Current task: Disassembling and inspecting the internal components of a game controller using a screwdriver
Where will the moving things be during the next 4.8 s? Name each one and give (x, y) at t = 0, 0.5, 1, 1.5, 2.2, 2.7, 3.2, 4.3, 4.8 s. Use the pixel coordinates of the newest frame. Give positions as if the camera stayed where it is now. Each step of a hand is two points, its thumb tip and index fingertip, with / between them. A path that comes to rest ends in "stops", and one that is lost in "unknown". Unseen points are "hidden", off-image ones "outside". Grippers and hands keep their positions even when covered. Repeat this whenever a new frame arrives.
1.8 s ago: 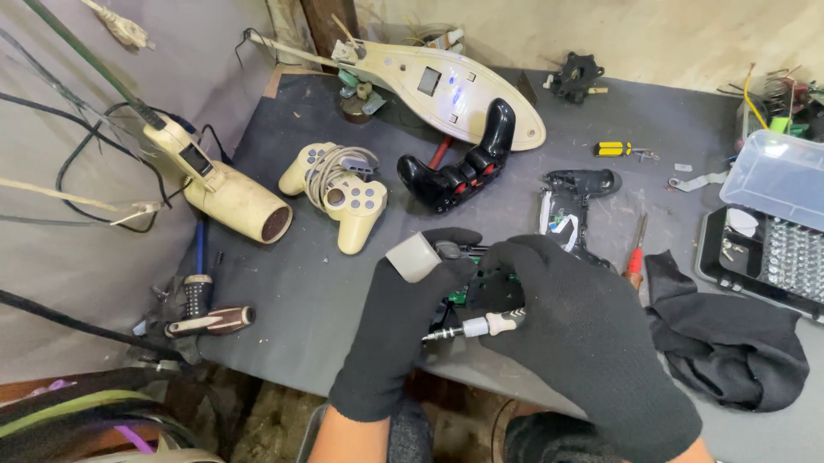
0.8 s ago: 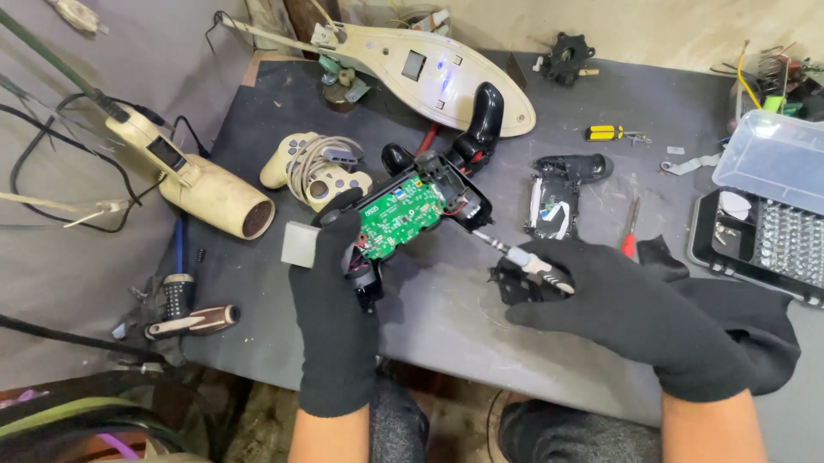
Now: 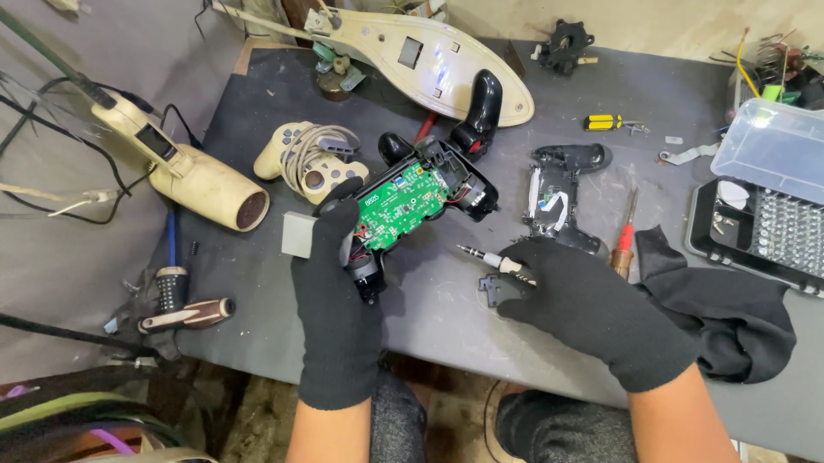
opened black game controller with green circuit board: (404, 210) (415, 208) (435, 214) (463, 215) (490, 206) (515, 214) (496, 234) (444, 252) (453, 250)
silver and black precision screwdriver: (502, 264) (529, 255) (571, 253) (623, 231) stops
left hand: (350, 210)/(352, 181) (361, 211)/(367, 187) (386, 210)/(379, 183) (420, 210)/(421, 182) (454, 197)/(454, 175) (471, 200)/(475, 178) (461, 217)/(467, 193) (404, 240)/(401, 207) (411, 231)/(410, 205)
right hand: (506, 307)/(501, 257) (535, 272)/(527, 246) (568, 261)/(565, 269) (608, 238)/(638, 295) (623, 248)/(644, 279) (605, 206)/(598, 177) (528, 220)/(526, 195) (474, 237)/(479, 231) (486, 234)/(490, 215)

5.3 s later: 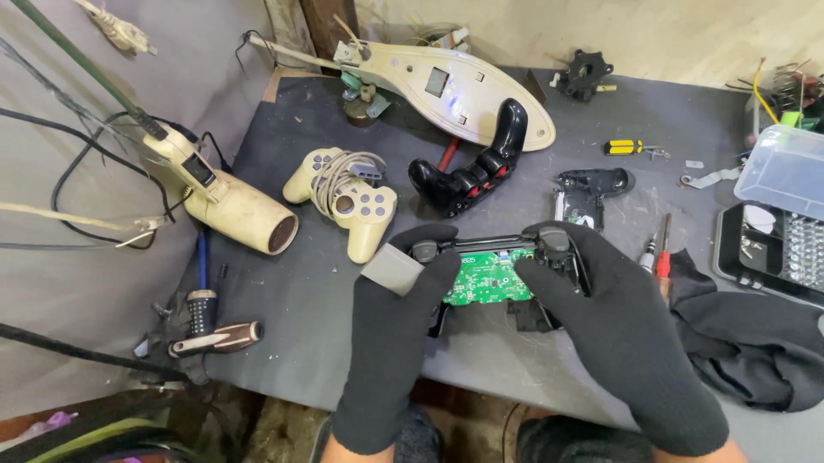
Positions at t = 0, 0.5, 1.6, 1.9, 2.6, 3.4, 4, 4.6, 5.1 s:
opened black game controller with green circuit board: (491, 277) (487, 278) (505, 278) (518, 284) (554, 283) (587, 280) (596, 267) (587, 269) (587, 268)
left hand: (453, 258)/(453, 236) (447, 257)/(446, 255) (485, 268)/(467, 252) (505, 289)/(486, 260) (546, 284)/(520, 252) (580, 283)/(557, 253) (588, 270)/(561, 241) (578, 269)/(558, 235) (578, 269)/(555, 236)
right hand: (525, 265)/(527, 247) (517, 263)/(518, 256) (515, 280)/(532, 240) (534, 290)/(548, 241) (591, 279)/(624, 236) (615, 279)/(637, 253) (638, 268)/(643, 235) (630, 267)/(625, 240) (622, 264)/(635, 241)

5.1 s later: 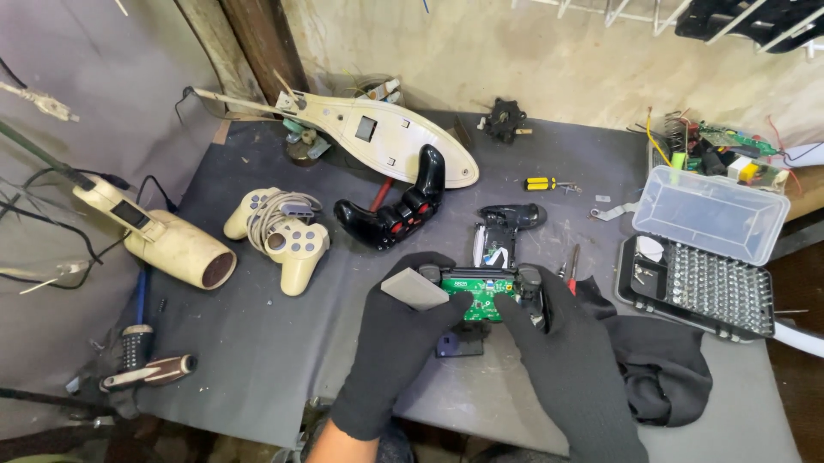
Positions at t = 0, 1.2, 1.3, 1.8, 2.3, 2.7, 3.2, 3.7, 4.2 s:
opened black game controller with green circuit board: (478, 298) (503, 329) (504, 330) (472, 349) (474, 347) (465, 341) (467, 341) (468, 346) (473, 348)
left hand: (466, 300)/(449, 269) (494, 332)/(473, 315) (494, 333)/(476, 308) (463, 348)/(445, 323) (464, 348)/(449, 326) (454, 345)/(443, 322) (457, 344)/(445, 320) stops
right hand: (502, 295)/(527, 272) (530, 340)/(555, 287) (532, 342)/(557, 288) (502, 360)/(513, 301) (503, 358)/(517, 300) (493, 350)/(509, 301) (493, 344)/(513, 307) (481, 342)/(510, 309) (491, 347)/(503, 310)

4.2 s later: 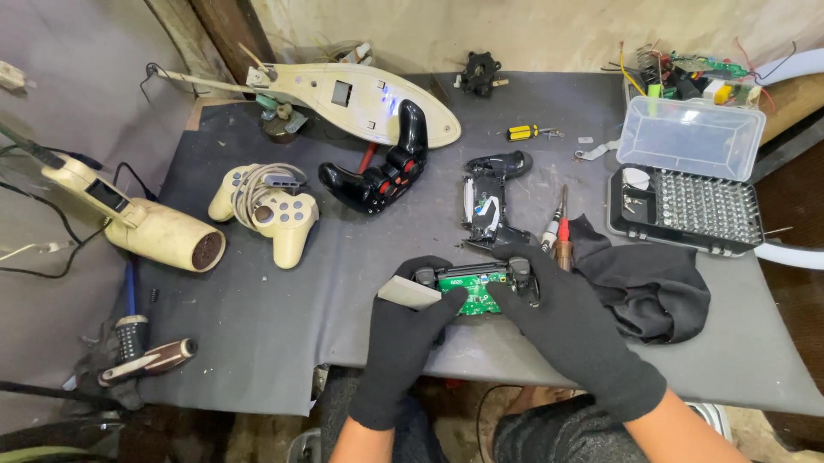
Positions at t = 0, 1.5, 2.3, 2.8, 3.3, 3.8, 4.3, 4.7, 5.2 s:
opened black game controller with green circuit board: (474, 292) (461, 290) (458, 287) (459, 286) (457, 286) (456, 288) (459, 286) (452, 288) (456, 271)
left hand: (463, 293)/(448, 272) (452, 289)/(436, 267) (446, 287)/(433, 267) (446, 281)/(433, 271) (445, 284)/(429, 275) (448, 297)/(433, 271) (443, 298)/(432, 262) (361, 298)/(419, 258) (393, 227)/(446, 236)
right hand: (492, 287)/(500, 253) (480, 282)/(493, 238) (470, 287)/(483, 241) (473, 280)/(484, 239) (473, 282)/(481, 243) (477, 277)/(479, 243) (493, 256)/(477, 241) (493, 257)/(474, 232) (502, 235)/(483, 217)

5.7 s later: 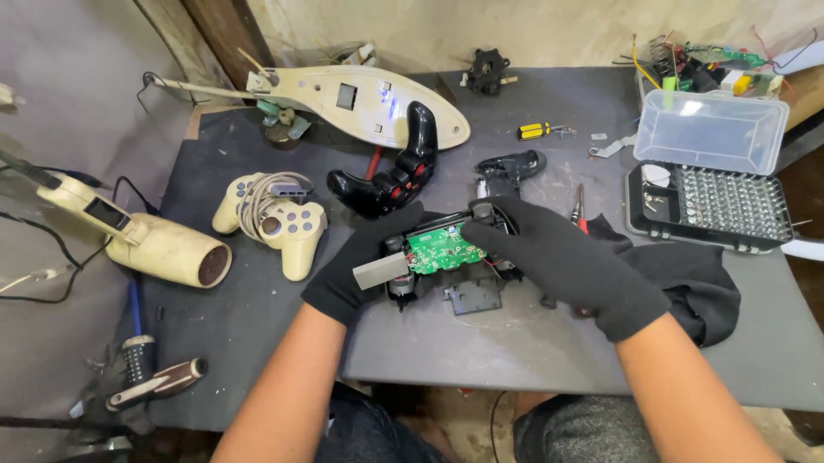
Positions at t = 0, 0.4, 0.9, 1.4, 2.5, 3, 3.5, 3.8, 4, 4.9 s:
opened black game controller with green circuit board: (444, 248) (454, 231) (447, 244) (437, 232) (432, 238) (432, 236) (433, 241) (420, 232) (417, 228) (413, 228)
left hand: (428, 212)/(434, 217) (421, 201)/(425, 210) (423, 221)/(428, 218) (384, 183)/(409, 206) (385, 186)/(401, 197) (385, 183)/(406, 198) (390, 187)/(408, 202) (368, 180)/(401, 173) (365, 179)/(400, 173) (355, 180)/(387, 178)
right hand: (457, 229)/(474, 209) (458, 208)/(486, 198) (470, 233)/(475, 206) (495, 205)/(480, 181) (485, 209)/(472, 200) (478, 209)/(472, 185) (473, 210)/(457, 219) (471, 213)/(448, 203) (496, 205)/(472, 186) (436, 259)/(433, 234)

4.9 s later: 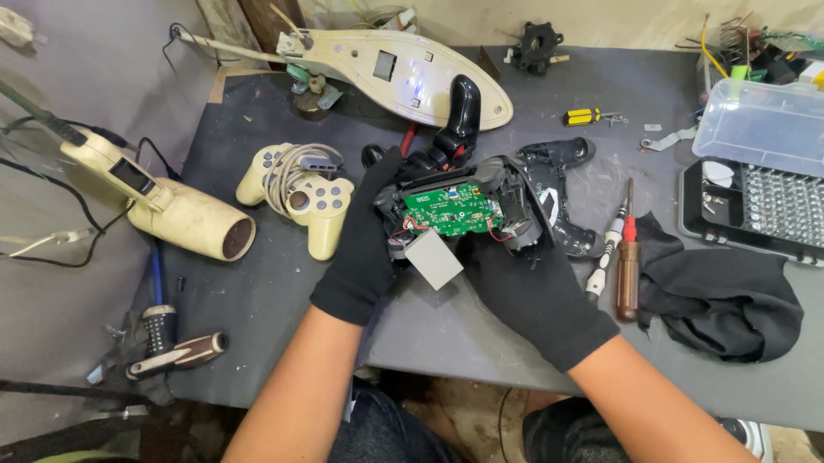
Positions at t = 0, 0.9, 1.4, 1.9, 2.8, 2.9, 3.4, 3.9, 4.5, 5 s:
opened black game controller with green circuit board: (455, 212) (460, 211) (464, 204) (498, 215) (513, 260) (512, 263) (528, 298) (553, 325) (544, 307) (473, 191)
left hand: (398, 156)/(431, 156) (402, 158)/(425, 159) (397, 161)/(425, 167) (439, 181)/(488, 181) (479, 240)/(504, 172) (489, 234)/(520, 197) (505, 276)/(527, 260) (526, 300)/(533, 289) (503, 321)/(516, 265) (450, 193)/(447, 175)
right hand: (476, 247)/(474, 220) (494, 229)/(487, 195) (590, 180)/(563, 176) (589, 160)/(573, 161) (593, 264)/(555, 182) (585, 261)/(541, 188) (548, 208)/(540, 220) (569, 275)/(540, 196) (580, 235)/(542, 186) (578, 178)/(535, 187)

